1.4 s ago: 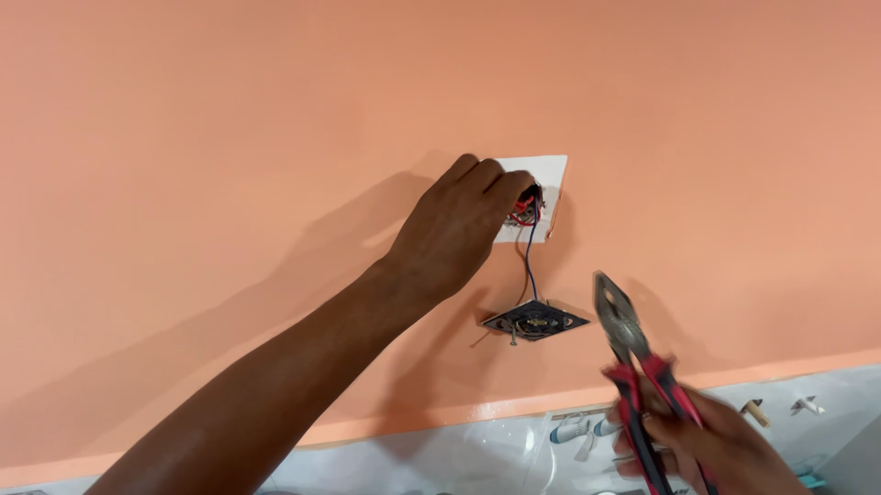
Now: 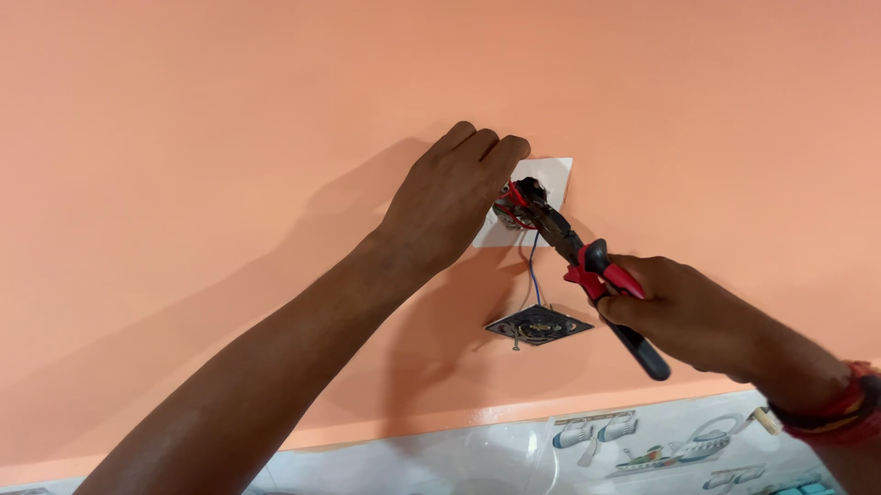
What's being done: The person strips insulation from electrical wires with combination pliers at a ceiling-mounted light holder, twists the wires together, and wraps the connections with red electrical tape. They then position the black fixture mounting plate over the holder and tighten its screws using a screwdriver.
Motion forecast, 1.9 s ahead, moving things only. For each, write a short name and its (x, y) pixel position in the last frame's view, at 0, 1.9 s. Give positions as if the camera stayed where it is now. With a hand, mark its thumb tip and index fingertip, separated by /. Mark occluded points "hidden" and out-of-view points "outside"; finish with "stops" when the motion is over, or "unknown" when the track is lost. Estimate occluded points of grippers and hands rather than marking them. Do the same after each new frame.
red and black combination pliers: (584, 265) outside
left hand: (485, 189)/(512, 156) (437, 282)/(421, 262)
right hand: (600, 303)/(612, 309) outside

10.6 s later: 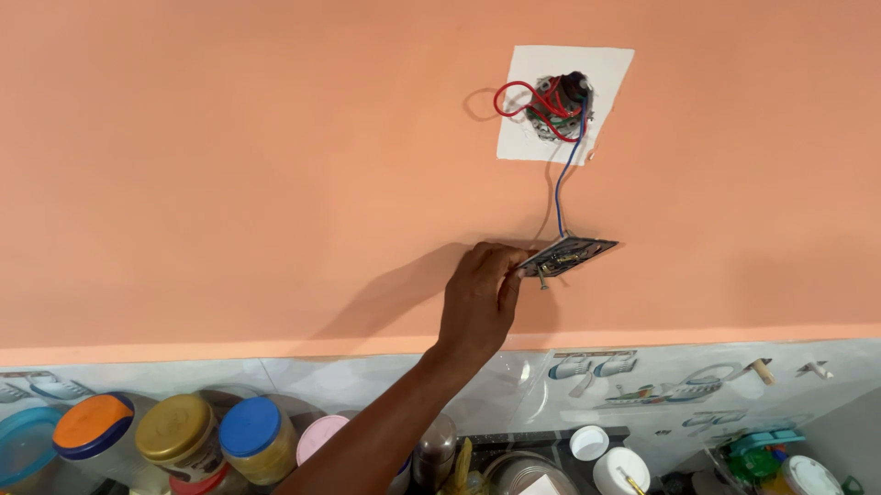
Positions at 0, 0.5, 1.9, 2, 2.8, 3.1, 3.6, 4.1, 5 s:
yellow tester screwdriver: hidden hidden (611, 194) (611, 193) (585, 197) (588, 202) (573, 199) (588, 194) (583, 200)
black square mounting plate: (564, 257) (557, 276) (570, 280) (571, 280) (572, 293) stops
left hand: (516, 271)/(523, 254) (520, 260)/(537, 238) (549, 246)/(557, 234) (550, 248)/(558, 234) (554, 245)/(558, 237) (551, 245)/(556, 239) (548, 240)/(557, 229) (542, 243)/(554, 235) (543, 243)/(552, 235)

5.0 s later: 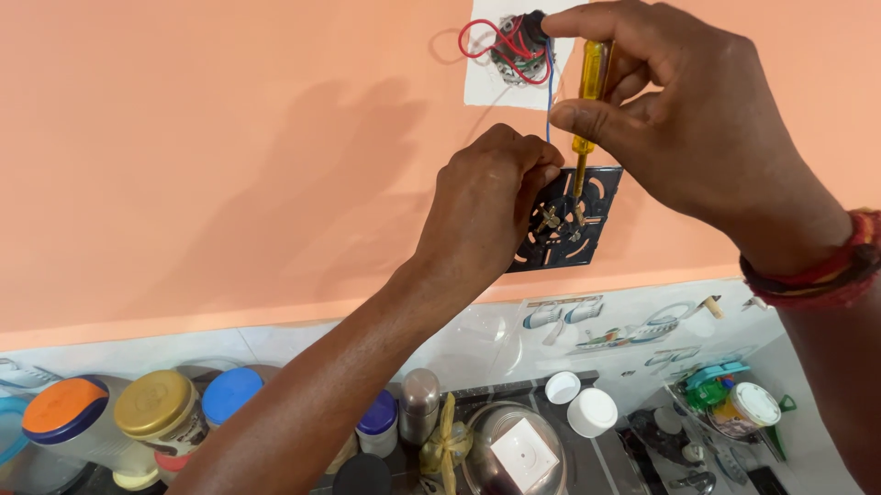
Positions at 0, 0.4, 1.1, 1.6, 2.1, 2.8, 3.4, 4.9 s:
yellow tester screwdriver: (588, 118) (586, 115) (583, 124) (585, 129) (594, 130) (649, 340) (603, 316) (609, 311)
black square mounting plate: (563, 220) (563, 219) (559, 221) (563, 223) (562, 226) (554, 240) (563, 241) (565, 237)
left hand: (542, 172)/(551, 164) (546, 170)/(554, 160) (542, 175)/(548, 168) (544, 177)/(550, 168) (547, 181)/(552, 173) (510, 256)/(509, 245) (511, 255)/(515, 248) (513, 252)/(517, 245)
right hand: (553, 111)/(561, 30) (552, 117)/(553, 14) (572, 101)/(558, 26) (567, 111)/(552, 38) (572, 116)/(571, 45) (682, 340)/(663, 327) (616, 336)/(619, 315) (620, 326)/(625, 309)

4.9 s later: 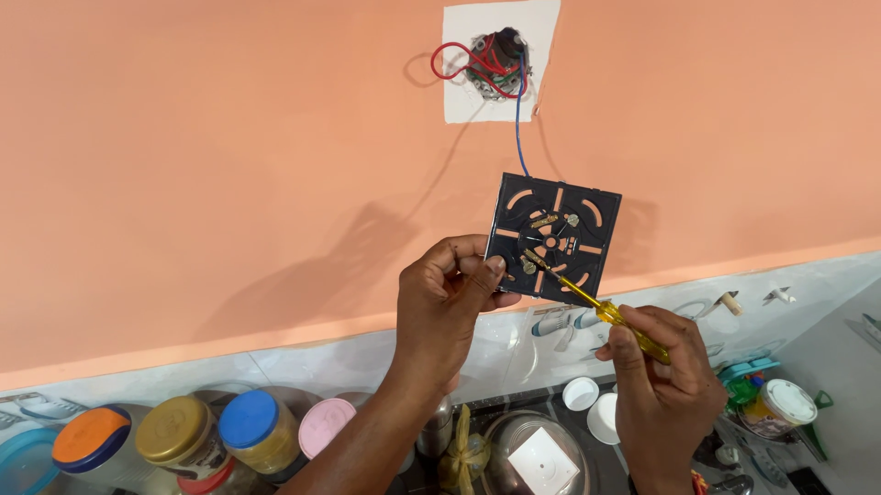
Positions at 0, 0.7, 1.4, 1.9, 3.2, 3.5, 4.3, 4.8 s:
yellow tester screwdriver: (608, 313) (609, 309) (605, 314) (594, 312) (589, 313) (582, 307) stops
right hand: (620, 329)/(626, 311) (621, 326)/(627, 308) (630, 314)/(624, 299) (614, 302)/(605, 308) (586, 314)/(601, 291) (584, 312)/(591, 299) (573, 318)/(588, 304) (586, 311)/(593, 300)

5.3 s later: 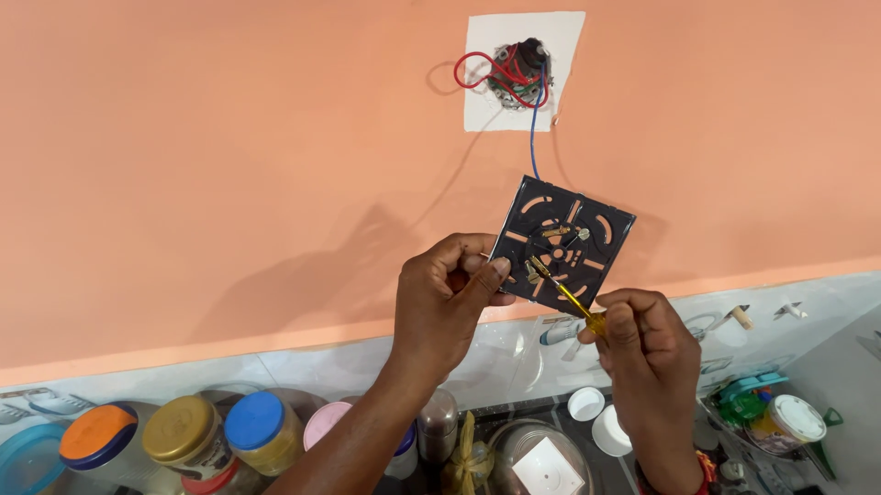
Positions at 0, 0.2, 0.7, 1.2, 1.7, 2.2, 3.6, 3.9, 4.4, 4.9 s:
yellow tester screwdriver: (593, 320) (596, 323) (593, 324) (590, 321) (590, 322) (587, 319) (604, 349) (595, 360) (490, 344) (489, 348)
black square mounting plate: (560, 247) (560, 249) (560, 250) (558, 250) (558, 251) (557, 248) (527, 223) stops
left hand: (501, 262)/(506, 245) (500, 262)/(505, 247) (502, 264)/(508, 251) (502, 265)/(508, 251) (501, 265)/(506, 250) (500, 265)/(505, 248) (474, 241)/(478, 227) (467, 262)/(466, 250) (459, 322)/(482, 326) (456, 325)/(476, 326)
right hand: (609, 311)/(604, 308) (589, 325)/(606, 313) (585, 329)/(598, 320) (585, 330)/(597, 320) (579, 327)/(592, 319) (595, 320)/(597, 322) (614, 355)/(610, 357) (626, 361)/(602, 350) (561, 390)/(552, 363) (548, 387)/(550, 373)

